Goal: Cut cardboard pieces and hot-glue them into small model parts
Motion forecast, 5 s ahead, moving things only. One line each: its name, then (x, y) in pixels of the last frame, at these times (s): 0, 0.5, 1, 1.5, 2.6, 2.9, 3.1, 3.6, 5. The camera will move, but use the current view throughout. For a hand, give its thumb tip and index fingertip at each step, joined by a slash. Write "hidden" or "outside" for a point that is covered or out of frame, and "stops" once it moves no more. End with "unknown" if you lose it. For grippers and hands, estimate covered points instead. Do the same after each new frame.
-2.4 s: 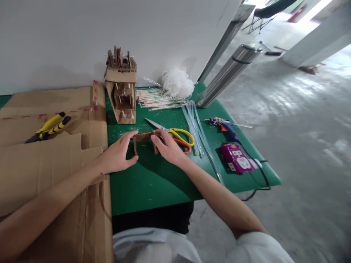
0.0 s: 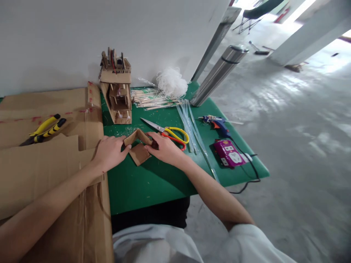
flat cardboard square: (140, 154) (140, 154) (140, 154) (138, 157) (137, 171) stops
blue hot glue gun: (216, 123) (217, 122) (217, 122) (227, 126) (157, 159) stops
left hand: (130, 145)/(125, 145) (129, 145)/(123, 141) (133, 152)/(132, 148) (139, 162)/(134, 147) (138, 171)/(137, 143) stops
right hand: (146, 147)/(143, 137) (213, 124)/(223, 123) (214, 125)/(222, 129) (219, 134)/(224, 136) (156, 169)/(164, 167) (156, 168)/(164, 166) (156, 168)/(163, 165) (156, 168)/(163, 166) (161, 168)/(167, 166)

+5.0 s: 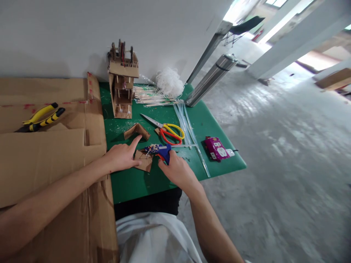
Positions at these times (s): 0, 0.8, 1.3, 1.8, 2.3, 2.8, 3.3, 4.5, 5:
blue hot glue gun: (161, 151) (163, 151) (165, 152) (167, 152) (168, 152) (171, 153) (172, 153) (176, 154) (176, 153)
right hand: (161, 159)/(166, 158) (164, 161)/(168, 160) (166, 161)/(170, 160) (168, 161)/(171, 161) (170, 162)/(173, 161) (172, 162)/(175, 162) (174, 163)/(178, 163) (178, 164)/(181, 164) (178, 164)/(183, 163)

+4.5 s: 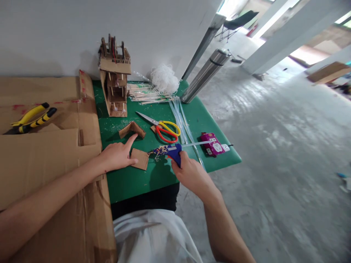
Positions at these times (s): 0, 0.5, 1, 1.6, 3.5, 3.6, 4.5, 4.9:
folded cardboard strip: (132, 128) (132, 128) (132, 128) (132, 128) (132, 128) (132, 128) (128, 128) (147, 140)
blue hot glue gun: (171, 151) (172, 151) (173, 149) (176, 146) hidden (212, 115) (209, 115) (209, 115)
left hand: (137, 161)/(136, 135) (137, 161)/(136, 135) (137, 161)/(137, 135) (137, 160)/(137, 135) (137, 160)/(136, 135) (137, 160)/(137, 135) (137, 160)/(132, 152) (137, 160)/(126, 164)
right hand: (174, 161)/(177, 161) (174, 161)/(178, 160) (174, 161)/(180, 157) (174, 151)/(180, 156) unknown

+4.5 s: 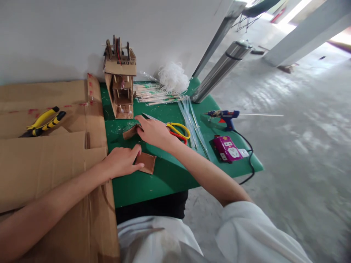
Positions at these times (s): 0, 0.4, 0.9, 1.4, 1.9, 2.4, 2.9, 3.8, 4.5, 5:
folded cardboard strip: (133, 131) (153, 144) (154, 145) (152, 147) (152, 148) (151, 148) (150, 149) (150, 148) (153, 147) (155, 146)
flat cardboard square: (146, 162) (146, 161) (148, 161) (148, 159) (149, 159) (148, 159) (149, 159) (149, 159) (149, 158) (150, 155)
left hand: (142, 164)/(138, 155) (143, 164)/(131, 167) (142, 159)/(134, 159) (141, 164)/(140, 151) (141, 163)/(141, 151) (141, 163)/(140, 152) (141, 162)/(139, 150) (141, 162)/(139, 150) (143, 162)/(141, 148) (144, 159)/(144, 144)
right hand: (140, 128)/(136, 120) (160, 140)/(159, 142) (158, 141)/(151, 143) (156, 143)/(147, 146) (156, 144)/(148, 148) (156, 144)/(148, 145) (155, 144)/(148, 145) (155, 144)/(147, 145) (158, 143)/(151, 141) (160, 142)/(154, 136)

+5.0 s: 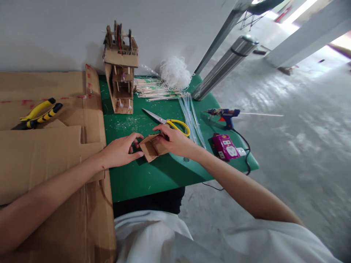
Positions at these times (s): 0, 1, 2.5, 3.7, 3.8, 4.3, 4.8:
folded cardboard strip: (154, 142) (154, 140) (172, 124) (167, 136) stops
flat cardboard square: (149, 151) (149, 145) (160, 134) (158, 146) stops
left hand: (143, 154)/(143, 139) (142, 152)/(141, 129) (139, 147)/(141, 136) (139, 134)/(129, 142) (140, 135)/(129, 142) (140, 139)/(133, 145) (142, 145)/(137, 149)
right hand: (159, 138)/(153, 131) (159, 145)/(155, 136) (168, 131)/(170, 138) (168, 142)/(175, 134) (171, 143)/(180, 134) (130, 147)/(132, 150) (135, 148)/(135, 153)

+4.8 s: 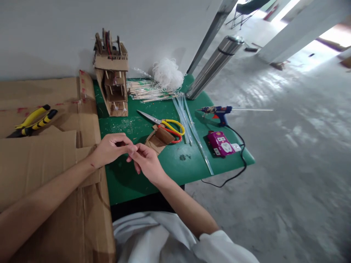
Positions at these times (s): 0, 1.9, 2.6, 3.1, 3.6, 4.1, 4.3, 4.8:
folded cardboard strip: (161, 135) (163, 134) (148, 147) (149, 142) (151, 139) (150, 147) (149, 146) (149, 149)
flat cardboard square: (154, 145) (157, 145) (145, 162) (145, 146) (148, 143) (149, 161) (148, 161) (148, 165)
blue hot glue gun: (219, 112) hidden (219, 126) (198, 141) (201, 141) (190, 143) (187, 144) (179, 146)
left hand: (136, 146)/(131, 151) (145, 140)/(147, 138) (137, 140)/(142, 139) (141, 137)/(145, 137) (162, 147)/(151, 130) (155, 173)/(155, 141) (154, 172)/(155, 142) (151, 176)/(159, 150)

